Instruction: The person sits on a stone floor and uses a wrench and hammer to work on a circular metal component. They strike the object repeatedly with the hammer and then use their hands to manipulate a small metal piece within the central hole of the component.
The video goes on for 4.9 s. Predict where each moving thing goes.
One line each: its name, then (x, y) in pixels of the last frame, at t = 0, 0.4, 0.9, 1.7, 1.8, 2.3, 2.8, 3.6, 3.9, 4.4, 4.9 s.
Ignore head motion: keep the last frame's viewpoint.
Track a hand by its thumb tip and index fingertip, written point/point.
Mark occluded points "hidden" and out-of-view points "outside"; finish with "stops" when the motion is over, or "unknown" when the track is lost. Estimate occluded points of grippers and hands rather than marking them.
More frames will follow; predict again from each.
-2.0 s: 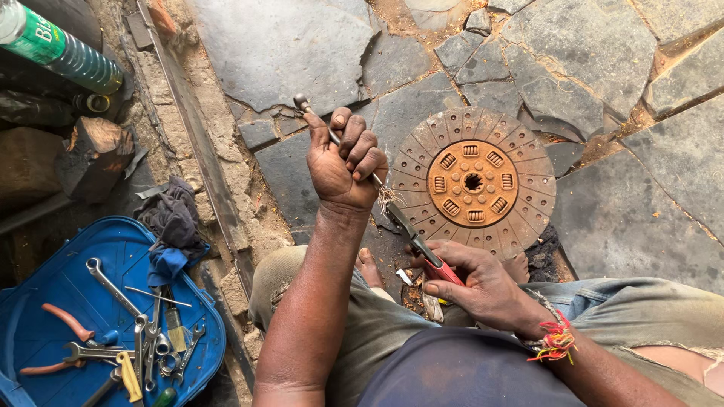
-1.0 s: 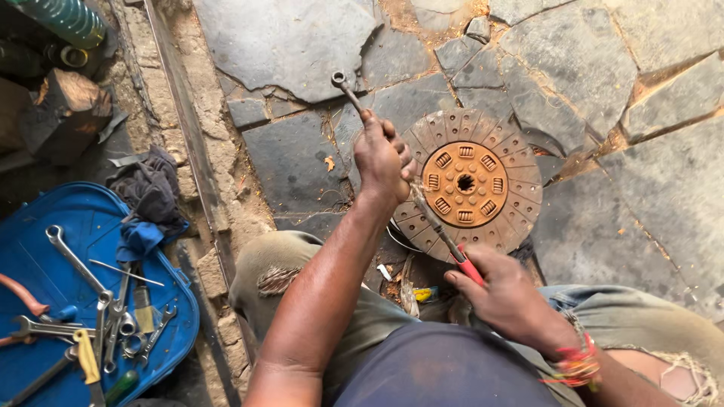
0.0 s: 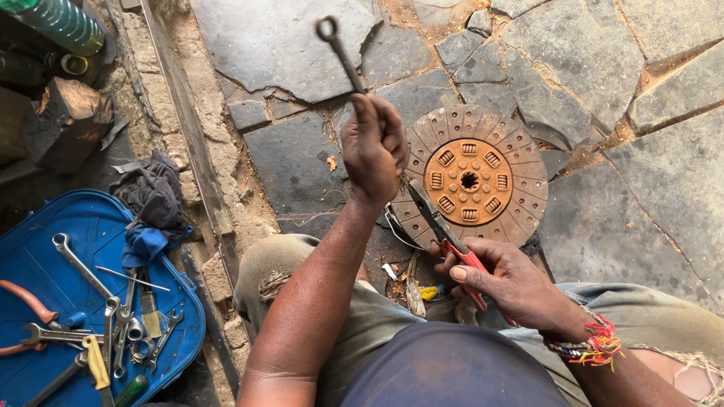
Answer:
long metal ring wrench: (364, 99) (361, 104) (376, 117) (351, 124) (353, 125) (349, 116) (355, 118) (438, 167) (356, 133) (347, 136) (336, 125)
red-handled pliers: (452, 245) (453, 252) (466, 264) (462, 240) (463, 235) (470, 227) (501, 244) (473, 259) (456, 262) (465, 258) (455, 231)
left hand: (357, 104)/(394, 126) (340, 91)/(380, 116) (349, 93)/(382, 113) (324, 104)/(362, 115) (330, 106)/(364, 118) (325, 103)/(366, 119) (337, 118)/(385, 141) (434, 181)/(451, 188) (334, 111)/(365, 129) (322, 120)/(358, 130) (330, 112)/(356, 125)
right hand: (456, 270)/(441, 257) (443, 268)/(466, 272) (489, 278)/(481, 289) (458, 266)/(463, 253) (467, 260)/(468, 241) (477, 253)/(478, 230) (496, 271)/(484, 256) (472, 281)/(464, 275) (448, 280)/(459, 286) (463, 281)/(465, 261) (459, 258)/(461, 232)

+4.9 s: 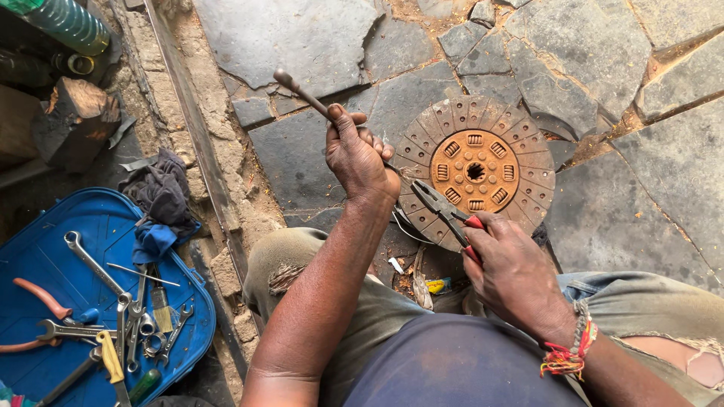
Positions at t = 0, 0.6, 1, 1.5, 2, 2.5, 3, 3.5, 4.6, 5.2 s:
long metal ring wrench: (339, 122) (356, 121) (368, 128) (338, 106) (343, 125) (284, 137) (477, 146) (546, 157) (576, 130) (539, 105)
red-handled pliers: (462, 227) (462, 233) (458, 253) (471, 242) (423, 191) (200, 269) stops
rusty clutch disc: (475, 171) (475, 171) (475, 171) (475, 171) (475, 171) (475, 171) (475, 171) (475, 171) (475, 171) (487, 152)
left hand: (333, 109)/(360, 122) (348, 116)/(377, 122) (352, 115)/(377, 121) (341, 103)/(365, 110) (364, 117)/(353, 97) (308, 175)/(337, 168) (434, 213)/(464, 220) (499, 250)/(499, 266) (454, 156)/(435, 129) (423, 156)/(412, 147)
right hand: (465, 255)/(467, 228) (461, 247)/(465, 240) (459, 257)/(458, 261) (465, 265)/(464, 268) (420, 200)/(425, 193) (261, 178)/(247, 182) (483, 121)/(470, 124) (558, 132)/(540, 139) (519, 142)/(515, 146) (484, 121)/(481, 128)

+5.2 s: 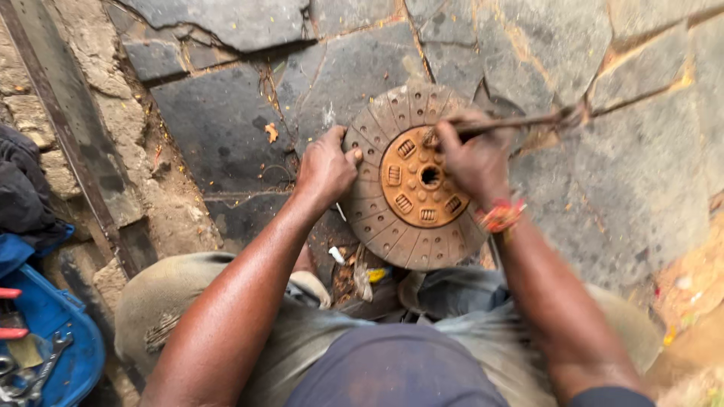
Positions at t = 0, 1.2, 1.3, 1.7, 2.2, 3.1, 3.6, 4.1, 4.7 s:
long metal ring wrench: (498, 125) (500, 156) (464, 173) (521, 159) (518, 164) (431, 178) (496, 169) (512, 163) (489, 167)
left hand: (358, 154)/(347, 137) (363, 159)/(350, 141) (364, 157)/(351, 139) (362, 162)/(347, 144) (365, 159)/(350, 141) (369, 160)/(360, 145) (368, 159)/(354, 139) (360, 158)/(343, 141) (353, 144)/(343, 143)
right hand: (434, 130)/(429, 137) (447, 141)/(441, 146) (426, 160)/(422, 168) (448, 153)/(446, 160) (445, 163)/(443, 164) (422, 155)/(428, 164) (440, 165)/(443, 172) (450, 171)/(453, 175) (430, 175)/(427, 178)

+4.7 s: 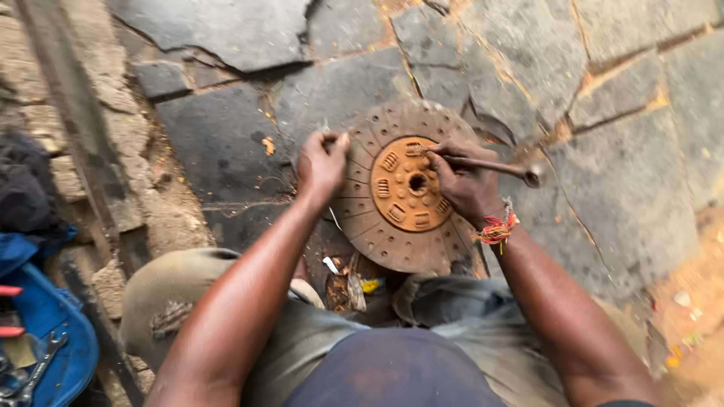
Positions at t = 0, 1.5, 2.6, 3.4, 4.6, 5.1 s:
long metal ring wrench: (477, 164) (457, 234) (498, 215) (497, 205) (428, 177) (454, 134)
right hand: (423, 172)/(419, 176) (438, 200)/(441, 200) (462, 187)/(462, 197) (472, 174)/(469, 187) (396, 167)/(400, 178) (420, 120)/(419, 130)

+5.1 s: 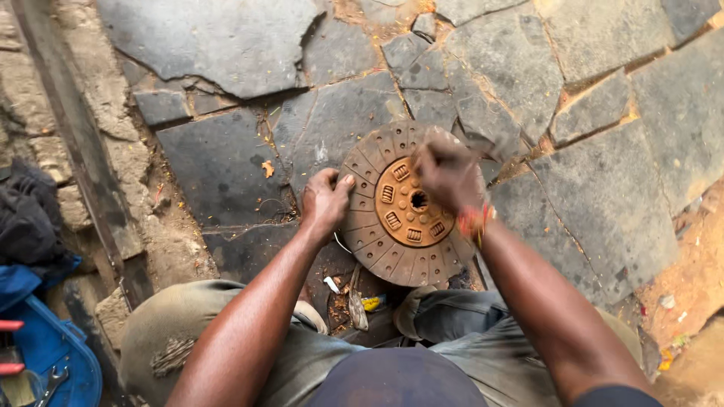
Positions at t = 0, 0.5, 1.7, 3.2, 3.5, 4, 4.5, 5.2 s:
long metal ring wrench: (452, 156) (470, 150) (438, 219) (378, 239) (410, 222) (361, 164) (371, 157) (384, 148)
rusty clutch disc: (419, 200) (418, 200) (415, 211) (386, 205) (383, 205) (382, 207) stops
left hand: (350, 179)/(347, 181) (350, 178)/(343, 178) (413, 245)/(415, 217) (398, 215)/(389, 223) (423, 197)/(416, 205) (384, 141)/(375, 157) (398, 141)/(384, 153) (410, 146)/(406, 161)
right hand: (420, 146)/(420, 155) (418, 174)/(415, 185) (412, 232)/(415, 222) (443, 207)/(448, 208) stops

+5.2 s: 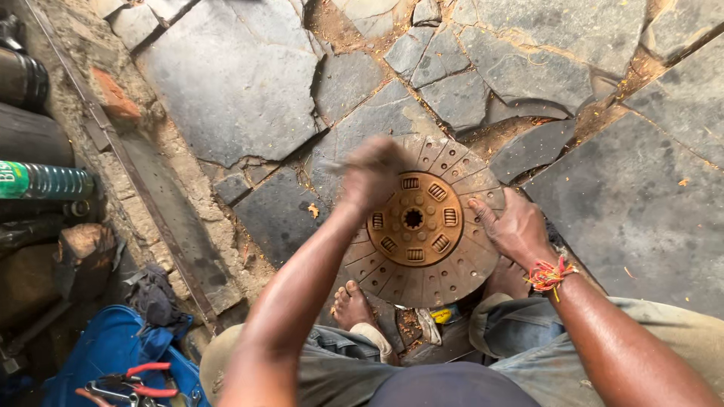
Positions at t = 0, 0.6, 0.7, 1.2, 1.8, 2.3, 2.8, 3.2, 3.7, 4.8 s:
long metal ring wrench: (368, 166) (400, 180) (390, 155) (365, 156) (325, 186) (395, 248) (456, 221) (453, 225) (456, 231) (500, 240)
rusty clutch disc: (413, 218) (416, 218) (415, 218) (417, 215) (417, 212) (419, 206) (419, 206) (419, 206) (424, 211) (430, 200)
left hand: (398, 151)/(398, 169) (421, 157)/(411, 175) (418, 147)/(409, 159) (406, 143)/(402, 147) (350, 173)/(348, 187) (412, 242)/(407, 238) (404, 241)/(394, 232) (362, 189)/(351, 186) (374, 193)/(379, 196) (376, 189)/(380, 193)
right hand: (472, 204)/(491, 194) (471, 201)/(496, 193) (472, 202)/(495, 194) (472, 212)/(500, 191) (470, 215)/(503, 183) (430, 264)/(442, 227) (423, 224)/(423, 224) (432, 182)/(437, 179) (440, 159)/(454, 166) (457, 225)/(466, 228)

